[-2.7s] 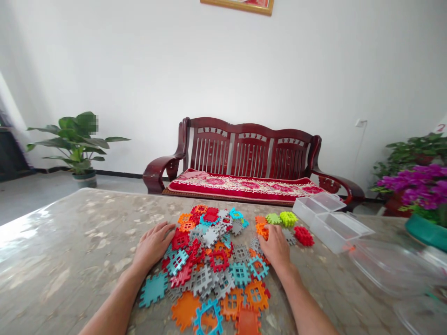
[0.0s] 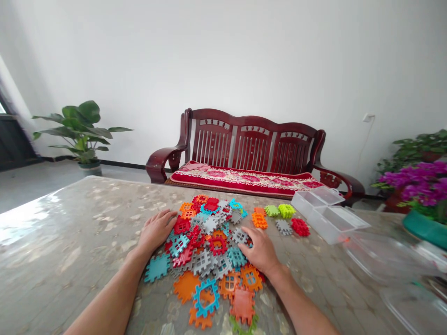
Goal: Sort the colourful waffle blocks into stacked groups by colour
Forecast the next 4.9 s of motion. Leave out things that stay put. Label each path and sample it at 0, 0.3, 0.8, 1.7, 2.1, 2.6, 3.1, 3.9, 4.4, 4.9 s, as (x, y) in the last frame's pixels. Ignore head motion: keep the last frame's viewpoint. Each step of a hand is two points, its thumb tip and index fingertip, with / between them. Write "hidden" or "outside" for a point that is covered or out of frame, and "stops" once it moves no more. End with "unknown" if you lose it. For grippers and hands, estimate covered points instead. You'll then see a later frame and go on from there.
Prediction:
grey lattice waffle block: (240, 236) (269, 219) (283, 224) stops
light blue open-frame waffle block: (253, 252) (253, 252) (253, 252) (253, 252) (253, 252) (253, 248) (257, 252) (257, 254) (260, 251) (261, 249)
right hand: (242, 243)/(240, 229) (266, 223)/(271, 215) (281, 225)/(289, 220) (279, 225)/(280, 220) (249, 251)/(244, 237) (254, 259)/(245, 240) (258, 251)/(248, 246) (253, 257)/(248, 250) (255, 258)/(250, 252) unknown

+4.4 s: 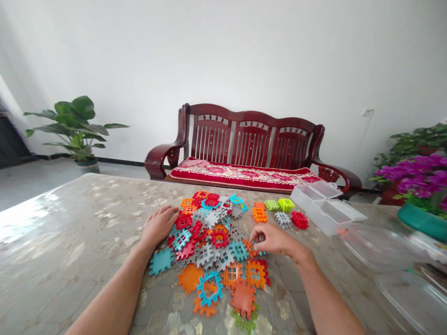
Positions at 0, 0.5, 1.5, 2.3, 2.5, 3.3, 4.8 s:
red open-frame waffle block: (219, 238) (219, 238) (219, 238) (253, 218) (290, 213) (299, 218) (300, 218)
teal lattice waffle block: (238, 250) (238, 250) (238, 250) (238, 250) (238, 250) (238, 250) (251, 235)

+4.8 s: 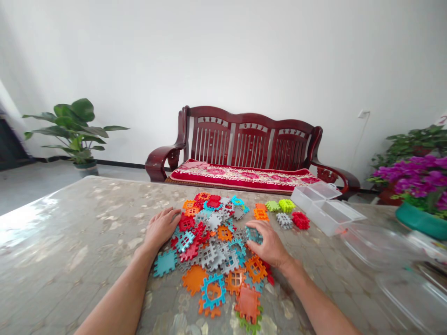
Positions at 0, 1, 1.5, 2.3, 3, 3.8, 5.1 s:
teal lattice waffle block: (254, 235) (269, 231) stops
teal window waffle block: hidden (238, 248) (238, 248) (238, 248) (238, 245) (264, 222) (251, 229)
right hand: (252, 241)/(246, 226) (268, 235)/(263, 222) (268, 237)/(263, 230) (266, 250)/(254, 247) (241, 248)/(234, 237) (270, 222)/(267, 217) (255, 236)/(257, 228)

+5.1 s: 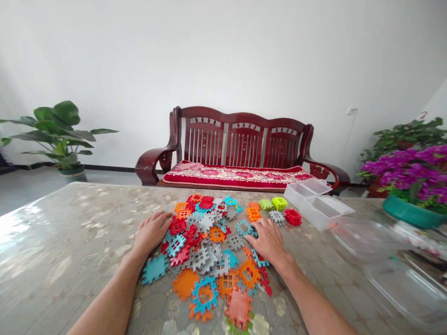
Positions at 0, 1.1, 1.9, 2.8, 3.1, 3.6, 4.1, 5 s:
teal lattice waffle block: (256, 231) (256, 231) (256, 231) (267, 229) (276, 230) (286, 230) (289, 230) hidden
teal window waffle block: (244, 228) (256, 229) (256, 229) (267, 228) (275, 228) (286, 228) (289, 229) hidden
right hand: (248, 235)/(250, 227) (265, 228)/(258, 225) (256, 231)/(258, 229) (269, 231)/(269, 225) (276, 233)/(275, 229) (287, 234)/(285, 229) (291, 234)/(289, 228) (281, 226)/(282, 217)

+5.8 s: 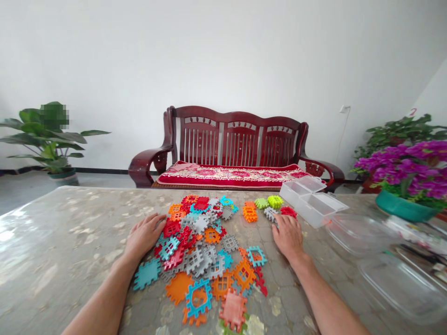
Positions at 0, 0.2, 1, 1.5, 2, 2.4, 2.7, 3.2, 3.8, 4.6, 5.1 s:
solid grey waffle block: (227, 212) (227, 212) (225, 213) (248, 218) (264, 222) (263, 221) (265, 219) (262, 216) stops
right hand: (275, 225)/(271, 216) (260, 230)/(254, 225) (227, 219)/(224, 212) (251, 219)/(248, 213) (268, 226)/(266, 218) (265, 228)/(263, 225) (266, 225)/(265, 224) (262, 224)/(259, 222) (275, 218)/(275, 210) (272, 216)/(274, 212) (271, 217)/(274, 213)

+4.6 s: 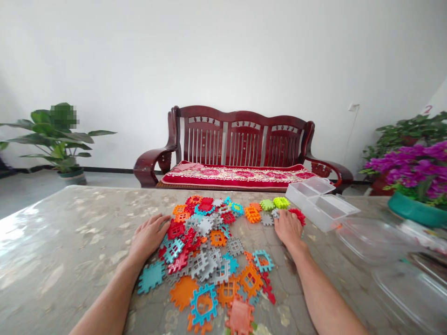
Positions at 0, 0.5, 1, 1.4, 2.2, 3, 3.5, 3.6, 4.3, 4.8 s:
light blue open-frame waffle block: (263, 261) (263, 261) (263, 261) (263, 261) (263, 261) (260, 263) (241, 248) stops
right hand: (278, 219)/(280, 215) (278, 219)/(280, 215) (276, 221)/(282, 218) (268, 216)/(266, 208) (213, 210)/(214, 214) (234, 211)/(229, 208) (239, 242)/(237, 233) (244, 237)/(239, 230) (256, 230)/(249, 234) (255, 230)/(249, 235)

